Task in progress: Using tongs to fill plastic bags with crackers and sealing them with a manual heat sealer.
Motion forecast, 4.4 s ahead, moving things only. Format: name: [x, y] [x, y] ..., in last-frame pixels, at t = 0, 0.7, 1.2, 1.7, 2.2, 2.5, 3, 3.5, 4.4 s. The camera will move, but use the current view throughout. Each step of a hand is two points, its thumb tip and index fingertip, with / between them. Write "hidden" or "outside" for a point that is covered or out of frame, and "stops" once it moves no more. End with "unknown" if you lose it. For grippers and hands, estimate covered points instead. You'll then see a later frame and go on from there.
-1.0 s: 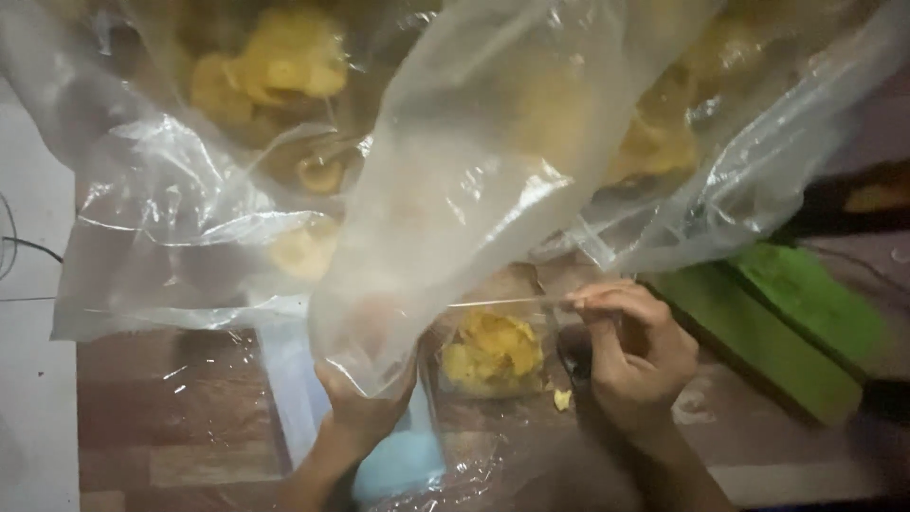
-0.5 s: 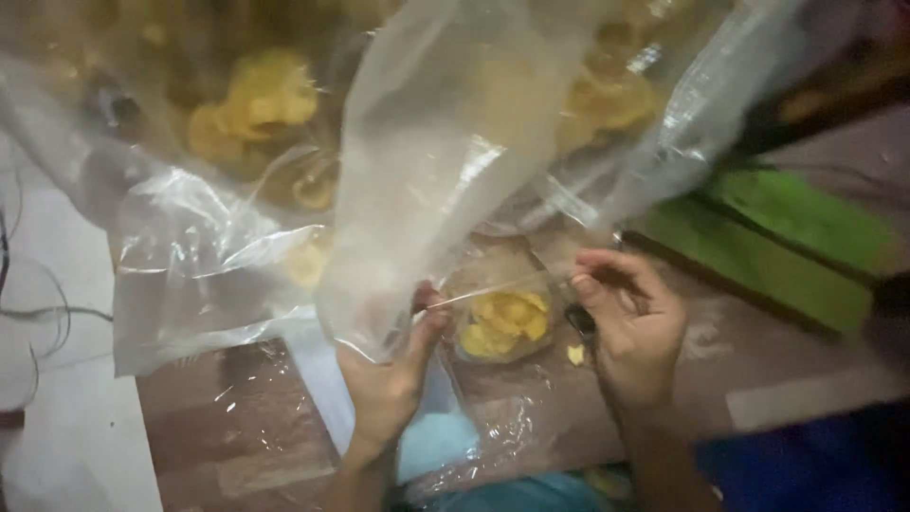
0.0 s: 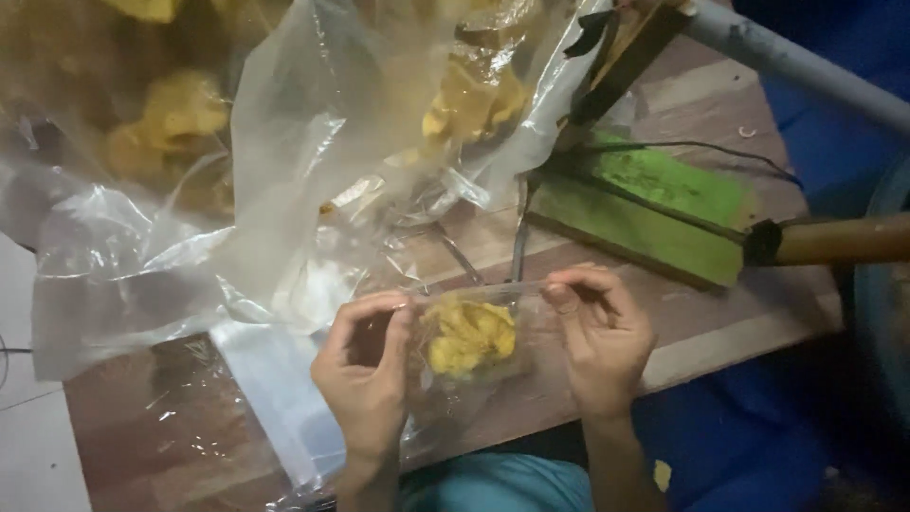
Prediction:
small clear plastic bag of yellow crackers: [472, 334] [709, 257] [746, 214] [768, 202] [775, 198] [765, 204] [675, 343] [550, 430] [518, 485]
left hand: [406, 310]/[406, 309] [698, 179]/[691, 164] [732, 128]/[712, 119] [750, 107]/[737, 118] [756, 100]/[742, 113] [743, 116]/[727, 124] [631, 326]/[627, 325] [550, 471]/[548, 455] [487, 494]/[492, 486]
right hand: [553, 285]/[555, 283] [843, 243]/[849, 238] [894, 204]/[896, 200] outside outside outside [766, 330]/[766, 327] [563, 459]/[557, 442] [606, 442]/[611, 406]

